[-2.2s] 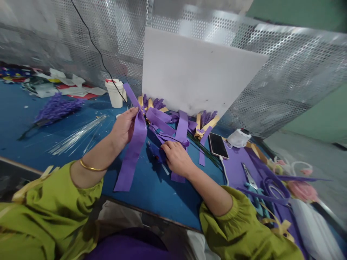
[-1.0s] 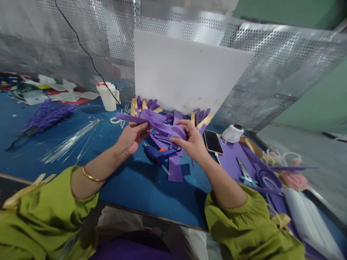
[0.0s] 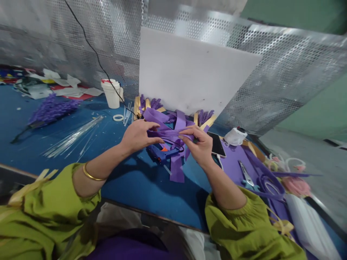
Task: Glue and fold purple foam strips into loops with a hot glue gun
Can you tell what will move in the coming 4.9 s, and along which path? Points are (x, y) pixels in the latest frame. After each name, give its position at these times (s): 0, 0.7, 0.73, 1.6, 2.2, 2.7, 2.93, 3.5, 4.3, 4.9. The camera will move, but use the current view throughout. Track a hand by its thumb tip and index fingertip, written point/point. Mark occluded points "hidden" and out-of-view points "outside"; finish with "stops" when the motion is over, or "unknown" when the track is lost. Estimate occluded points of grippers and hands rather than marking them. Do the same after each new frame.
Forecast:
purple foam strip: (167, 135) (168, 136) (168, 136) (170, 136) (169, 138) (169, 139) (168, 139) (169, 139) (174, 132) (177, 129)
left hand: (163, 140)/(162, 129) (164, 141)/(163, 144) (164, 141)/(163, 144) (165, 136)/(165, 136) (167, 139)/(167, 138) (168, 141)/(169, 139) (167, 139)/(167, 140) (167, 140)/(168, 139) (163, 134)/(163, 135) (163, 132)/(160, 135)
right hand: (180, 135)/(180, 135) (178, 134)/(182, 137) (179, 134)/(183, 137) (179, 135)/(184, 138) (175, 138)/(179, 143) (172, 141)/(174, 146) (170, 141)/(173, 145) (172, 141)/(175, 145) (189, 130)/(192, 134) (196, 126)/(199, 130)

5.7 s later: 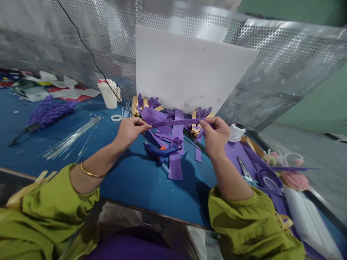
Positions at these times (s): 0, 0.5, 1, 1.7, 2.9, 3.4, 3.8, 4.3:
purple foam strip: (175, 123) (169, 130) (166, 139) (176, 126) (144, 146) (142, 143) (142, 141) (146, 142)
blue hot glue gun: (158, 152) (158, 152) (158, 152) (158, 152) (158, 152) (157, 152) (166, 136) (164, 139)
left hand: (153, 126)/(147, 129) (161, 131)/(159, 120) (166, 139)/(164, 143) (159, 129)/(157, 129) (151, 122)/(150, 124) (145, 119)/(146, 119) (142, 116)/(144, 116) (145, 118)/(147, 119)
right hand: (201, 121)/(203, 123) (182, 131)/(183, 136) (168, 140)/(170, 145) (198, 122)/(201, 126) (160, 148)/(154, 140) (168, 154)/(159, 146) (168, 146)/(166, 140) (160, 148)/(162, 148)

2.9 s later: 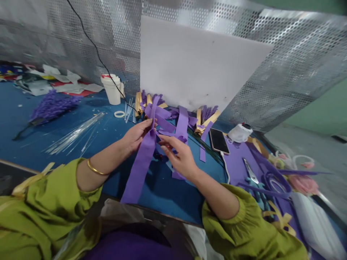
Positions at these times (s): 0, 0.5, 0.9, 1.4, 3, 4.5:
purple foam strip: (147, 144) (146, 141) (146, 139) (150, 141) hidden (132, 133)
blue hot glue gun: (161, 151) (160, 150) (170, 134) (169, 138) (166, 140) (158, 149)
left hand: (156, 120)/(155, 121) (150, 116)/(151, 116) (147, 113)/(148, 113) (150, 116)/(151, 116) unknown
right hand: (164, 147)/(158, 138) (171, 153)/(162, 145) (172, 145)/(171, 139) (164, 147)/(166, 147) (163, 147)/(172, 152) (156, 157)/(167, 158)

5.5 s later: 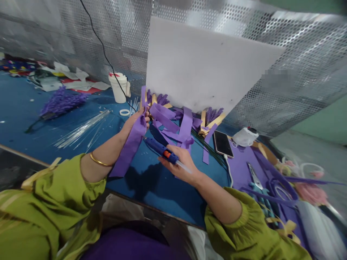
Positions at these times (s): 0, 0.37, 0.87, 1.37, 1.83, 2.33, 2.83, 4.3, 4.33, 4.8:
purple foam strip: (138, 131) (137, 131) (139, 130) (140, 131) (142, 133) (137, 128) (149, 124) (181, 130) (181, 130) (174, 133)
blue hot glue gun: (161, 149) (160, 151) (165, 146) (166, 146) (165, 146) (164, 148) (167, 156) stops
left hand: (144, 108)/(148, 108) (145, 108)/(147, 108) (146, 110)/(148, 111) (146, 111)/(149, 111) (151, 111)/(153, 112) (143, 104)/(145, 105) (149, 105)/(147, 102) (169, 133)/(168, 135) (169, 132)/(168, 135) (161, 136)/(161, 140)
right hand: (158, 157)/(169, 159) (157, 159)/(169, 161) (160, 153)/(173, 157) (162, 152)/(173, 156) (162, 152)/(172, 156) (170, 154)/(166, 148) (174, 151)/(165, 143) (196, 131)/(195, 131) (196, 131)/(195, 128) (186, 139)/(183, 134)

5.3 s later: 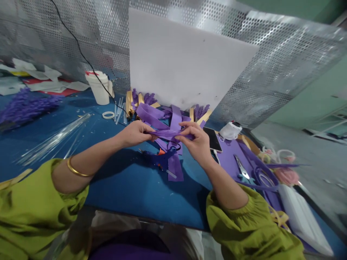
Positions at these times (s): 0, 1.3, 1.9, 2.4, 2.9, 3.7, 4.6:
right hand: (177, 135)/(181, 138) (176, 136)/(182, 142) (174, 139)/(179, 146) (171, 140)/(177, 147) (169, 141)/(173, 146) (167, 142)/(172, 146) (180, 133)/(184, 138)

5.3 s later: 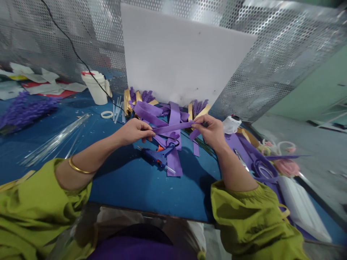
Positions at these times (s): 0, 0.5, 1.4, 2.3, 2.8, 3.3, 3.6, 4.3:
purple foam strip: (172, 128) (173, 123) (161, 115) (150, 120) (149, 122) (146, 122) (144, 121) (144, 118)
blue hot glue gun: (156, 156) (156, 156) (156, 156) (156, 156) (156, 156) (156, 156) (158, 154) (164, 129)
left hand: (157, 135)/(153, 140) (150, 128)/(143, 131) (122, 101)/(121, 106) (148, 112)/(148, 118) (141, 107)/(142, 111) (133, 103)/(136, 106) (133, 101)/(134, 104) (145, 109)/(145, 113)
right hand: (191, 125)/(194, 126) (202, 121)/(205, 123) (192, 127)/(195, 128) (169, 139)/(163, 130) (169, 143)/(157, 141) (172, 154)/(157, 147) (167, 152)/(161, 148) (173, 137)/(170, 136)

